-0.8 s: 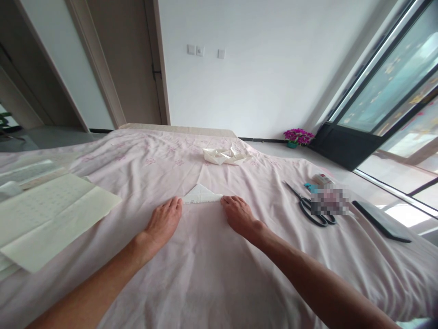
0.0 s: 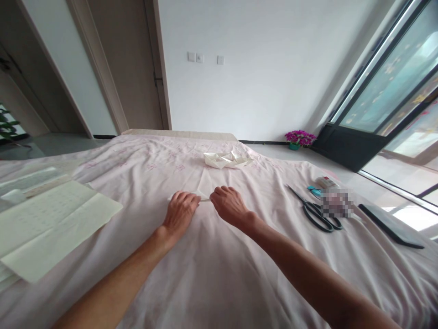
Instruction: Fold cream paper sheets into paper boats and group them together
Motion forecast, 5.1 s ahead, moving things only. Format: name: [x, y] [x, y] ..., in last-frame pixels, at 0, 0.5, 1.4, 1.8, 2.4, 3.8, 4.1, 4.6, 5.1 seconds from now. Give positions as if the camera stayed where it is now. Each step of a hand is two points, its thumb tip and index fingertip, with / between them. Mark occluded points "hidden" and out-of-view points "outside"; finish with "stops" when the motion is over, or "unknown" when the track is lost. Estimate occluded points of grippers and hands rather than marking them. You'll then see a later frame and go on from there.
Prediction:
left hand: [196, 204]/[201, 201] [201, 187]/[201, 188] [195, 218]/[199, 209] [191, 212]/[192, 214] [187, 212]/[190, 213] [188, 214]/[190, 212] [185, 214]/[190, 212] [189, 215]/[191, 213] [189, 213]/[189, 216]
right hand: [215, 199]/[214, 202] [208, 190]/[207, 190] [205, 211]/[205, 212] [202, 213]/[205, 215] [196, 220]/[197, 221] [199, 219]/[195, 220] [201, 219]/[195, 219] [202, 219]/[194, 220] [205, 217]/[194, 220]

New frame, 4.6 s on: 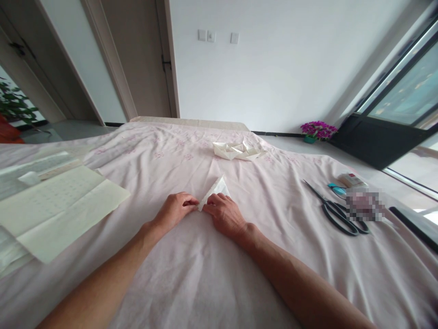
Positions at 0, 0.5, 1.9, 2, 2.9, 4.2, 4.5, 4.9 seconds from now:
left hand: [197, 207]/[199, 205] [197, 205]/[197, 208] [197, 205]/[196, 209] [197, 205]/[196, 209] [195, 213]/[199, 215] [205, 206]/[202, 199] [202, 201]/[199, 199] [197, 191]/[197, 194]
right hand: [210, 211]/[203, 212] [214, 210]/[203, 212] [209, 205]/[206, 208] [208, 205]/[207, 209] [209, 213]/[209, 214] [216, 195]/[217, 189] [223, 189]/[235, 172] [222, 199]/[219, 193]

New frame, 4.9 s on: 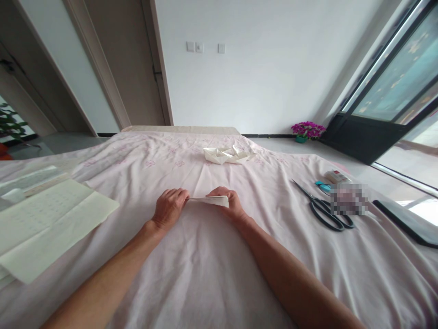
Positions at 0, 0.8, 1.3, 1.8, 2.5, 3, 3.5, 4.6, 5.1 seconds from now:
cream paper folded into a triangle: [209, 200] [195, 211] [194, 209] [191, 201] [192, 202] [192, 202] [192, 202] [194, 198] [194, 196]
left hand: [186, 198]/[186, 200] [185, 218]/[189, 203] [187, 212]/[192, 202] [191, 226]/[190, 217] [186, 220]/[190, 217] [190, 226]/[189, 225] [183, 221]/[187, 221] [182, 224]/[188, 220] [184, 218]/[190, 217]
right hand: [210, 203]/[207, 198] [209, 213]/[195, 212] [200, 216]/[196, 215] [195, 214]/[196, 214] [196, 217]/[196, 218] [195, 218]/[198, 218] [195, 219]/[194, 218] [192, 216]/[194, 215] [193, 213]/[193, 213]

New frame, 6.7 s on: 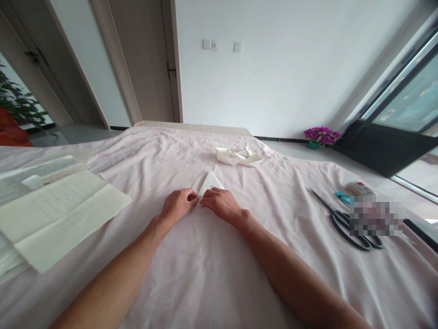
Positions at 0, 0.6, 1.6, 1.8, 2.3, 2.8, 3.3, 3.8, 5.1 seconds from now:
right hand: [203, 206]/[204, 207] [204, 201]/[202, 202] [203, 197]/[205, 197] [204, 198]/[204, 193] [205, 197]/[204, 198] [206, 202]/[204, 204] [203, 201]/[203, 203] [204, 197]/[202, 196] [207, 197]/[201, 196]

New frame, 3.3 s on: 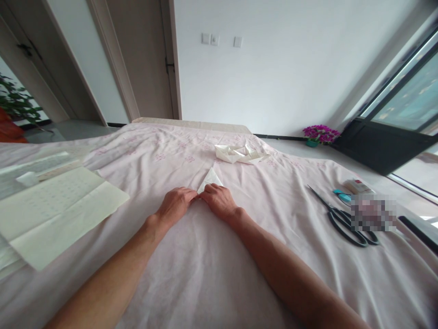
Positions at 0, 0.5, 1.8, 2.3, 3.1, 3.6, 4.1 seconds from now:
left hand: [194, 198]/[198, 201] [195, 194]/[197, 194] stops
right hand: [202, 198]/[202, 200] [203, 194]/[201, 193] [205, 194]/[200, 194] [205, 197]/[199, 191] [208, 195]/[199, 195] stops

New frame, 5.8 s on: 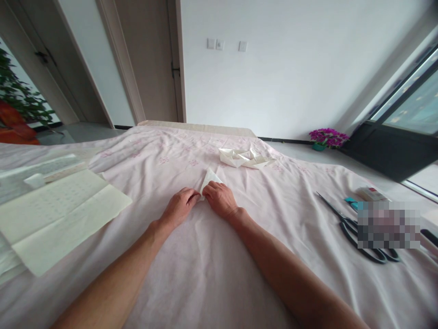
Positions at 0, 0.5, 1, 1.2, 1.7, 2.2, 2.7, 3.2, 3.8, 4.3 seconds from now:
right hand: [206, 193]/[205, 196] [207, 195]/[201, 192] [208, 195]/[200, 188] [210, 195]/[200, 188] [206, 194]/[201, 192] [205, 195]/[203, 197] [207, 195]/[205, 197] stops

